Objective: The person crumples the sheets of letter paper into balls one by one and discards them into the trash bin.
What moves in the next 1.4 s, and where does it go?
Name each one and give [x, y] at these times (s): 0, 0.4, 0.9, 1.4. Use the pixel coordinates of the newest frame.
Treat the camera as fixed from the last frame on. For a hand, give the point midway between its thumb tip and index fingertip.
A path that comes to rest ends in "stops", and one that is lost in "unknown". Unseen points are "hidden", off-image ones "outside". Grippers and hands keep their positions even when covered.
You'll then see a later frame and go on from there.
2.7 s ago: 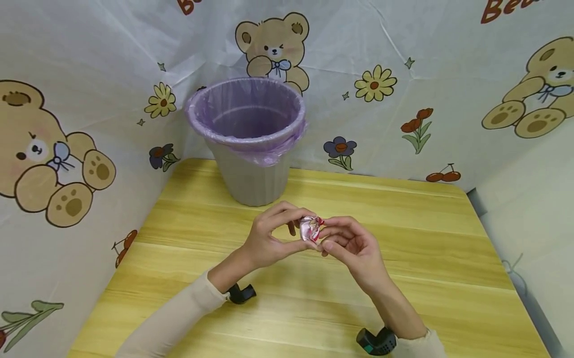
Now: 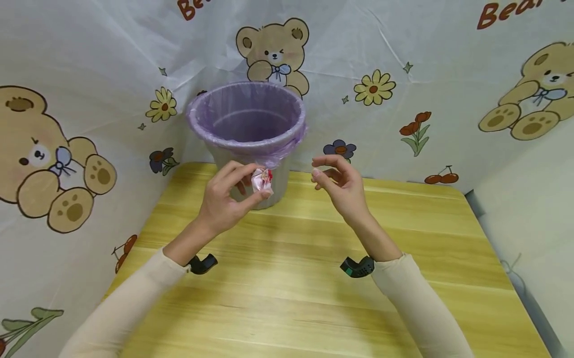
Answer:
crumpled pink and red paper ball: [262, 181] [255, 167] [245, 140] [236, 123]
left hand: [267, 181] [262, 167] [253, 141] [243, 124]
right hand: [319, 168] [315, 156] [307, 144] [304, 125]

